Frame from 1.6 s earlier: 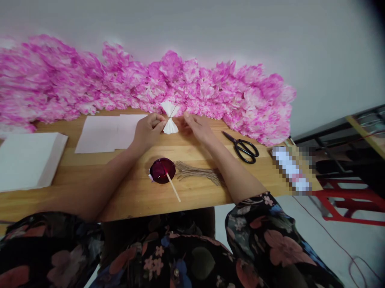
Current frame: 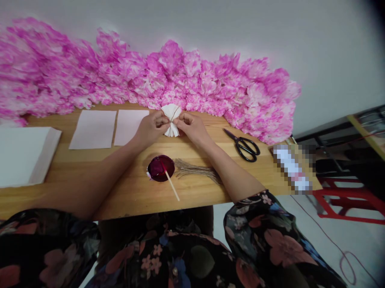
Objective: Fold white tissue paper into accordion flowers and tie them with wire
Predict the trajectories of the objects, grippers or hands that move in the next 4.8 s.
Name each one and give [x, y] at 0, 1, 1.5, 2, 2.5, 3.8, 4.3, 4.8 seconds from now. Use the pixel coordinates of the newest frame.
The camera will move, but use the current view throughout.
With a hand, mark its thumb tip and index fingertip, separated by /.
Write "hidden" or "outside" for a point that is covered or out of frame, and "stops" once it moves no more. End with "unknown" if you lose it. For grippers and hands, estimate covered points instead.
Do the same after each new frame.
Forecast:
left hand: [171, 126]/[166, 124] [170, 120]/[165, 127] [169, 117]/[167, 123] [170, 122]/[168, 127] [169, 122]/[170, 125] [165, 124]/[168, 120] [168, 127]/[165, 127] [170, 125]/[164, 128]
right hand: [169, 120]/[178, 126] [173, 122]/[180, 126] [175, 119]/[182, 124] [171, 120]/[178, 127] [174, 121]/[177, 126] [172, 123]/[175, 128] [173, 123]/[173, 129] [175, 125]/[175, 130]

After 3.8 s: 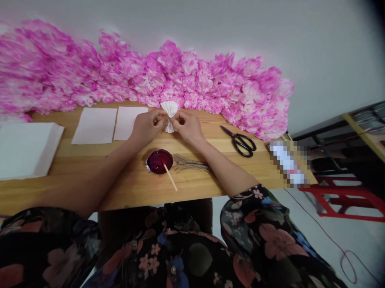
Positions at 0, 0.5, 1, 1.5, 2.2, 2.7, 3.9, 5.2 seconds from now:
white pleated tissue paper bow: [170, 116] [170, 116] [170, 117] [168, 119] [166, 117] [165, 113] [165, 108] [168, 110]
black scissors: [240, 142] [240, 142] [240, 142] [240, 142] [229, 136] [194, 126] [191, 128] [189, 131]
left hand: [164, 120]/[167, 117] [167, 123]/[165, 124] [169, 121]/[163, 125] [164, 118]/[159, 125] [160, 114]/[156, 123] [160, 112]/[156, 123] [163, 110]/[159, 122] [166, 120]/[160, 125]
right hand: [171, 120]/[174, 124] [172, 120]/[172, 126] [174, 122]/[174, 126] [180, 113]/[179, 117] [226, 144]/[224, 124] [188, 117]/[179, 129] [182, 123]/[175, 131] [181, 133]/[173, 131]

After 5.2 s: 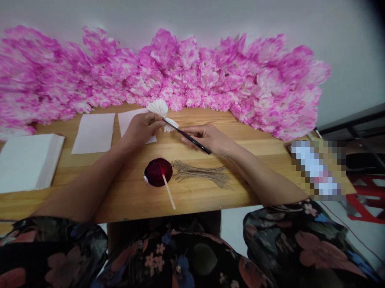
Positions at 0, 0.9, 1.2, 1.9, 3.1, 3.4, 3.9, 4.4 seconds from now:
white pleated tissue paper bow: [162, 115] [162, 119] [163, 121] [161, 122] [165, 127] stops
black scissors: [189, 138] [190, 135] [194, 133] [189, 134] [188, 139] [188, 138] [189, 138] [218, 120]
left hand: [165, 123]/[159, 129] [162, 122]/[156, 131] [161, 123]/[158, 128] [152, 123]/[154, 117] [159, 125]/[158, 129] [158, 125]/[157, 129] [155, 121]/[154, 124] [153, 130]/[152, 135]
right hand: [180, 140]/[173, 135] [183, 137]/[177, 135] [183, 135]/[180, 131] [185, 137]/[179, 129] [176, 131]/[176, 141] [176, 131]/[177, 141] [181, 129]/[177, 138] [215, 121]/[215, 118]

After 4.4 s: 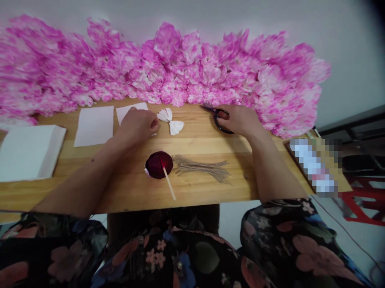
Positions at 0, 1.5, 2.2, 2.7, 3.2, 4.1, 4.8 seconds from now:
white pleated tissue paper bow: [170, 122] [177, 112] [185, 116] [186, 119] [186, 119] [187, 121] [191, 113]
left hand: [154, 125]/[153, 129] [97, 242]/[117, 222] [143, 114]/[151, 108] [144, 131]/[148, 127] unknown
right hand: [216, 117]/[216, 115] [183, 118]/[183, 117] [190, 122]/[185, 119] [191, 124]/[186, 124] [191, 123]/[187, 123] [188, 124]/[188, 124] [192, 119]/[190, 120]

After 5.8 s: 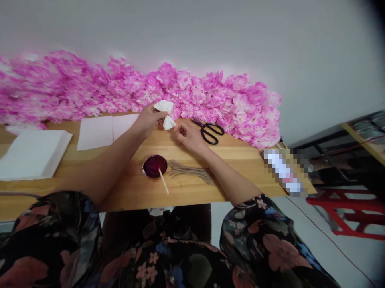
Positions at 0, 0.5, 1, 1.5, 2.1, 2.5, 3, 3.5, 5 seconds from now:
white pleated tissue paper bow: [167, 114] [173, 133] [176, 126] [177, 129] [176, 125] [175, 124] [176, 124] [174, 125] [173, 129]
left hand: [170, 115]/[169, 112] [176, 135]/[178, 122] [168, 128]/[172, 121] [167, 129]/[175, 123] [171, 127]/[173, 119] [166, 126]/[171, 119] [167, 125]/[171, 116] [166, 125]/[171, 117] [170, 131]/[169, 129]
right hand: [176, 132]/[175, 131] [175, 128]/[179, 127] [186, 118]/[188, 118] [183, 124]/[184, 125] [185, 120]/[184, 115] [184, 124]/[186, 116] [181, 127]/[182, 118] [175, 131]/[175, 117] [178, 130]/[174, 129]

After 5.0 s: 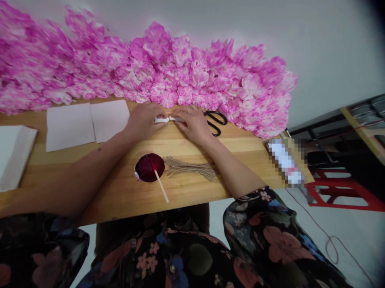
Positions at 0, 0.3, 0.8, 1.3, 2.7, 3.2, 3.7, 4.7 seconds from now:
left hand: [165, 121]/[164, 118] [164, 123]/[164, 123] [166, 122]/[164, 126] [165, 125]/[165, 124] [162, 116]/[162, 118] [168, 118]/[170, 110] [168, 120]/[171, 121] [169, 122]/[170, 115]
right hand: [175, 120]/[170, 118] [174, 123]/[171, 119] [171, 125]/[173, 123] [171, 125]/[171, 122] [187, 111]/[182, 112] [173, 117]/[175, 114] [177, 114]/[180, 117] [179, 115]/[180, 108]

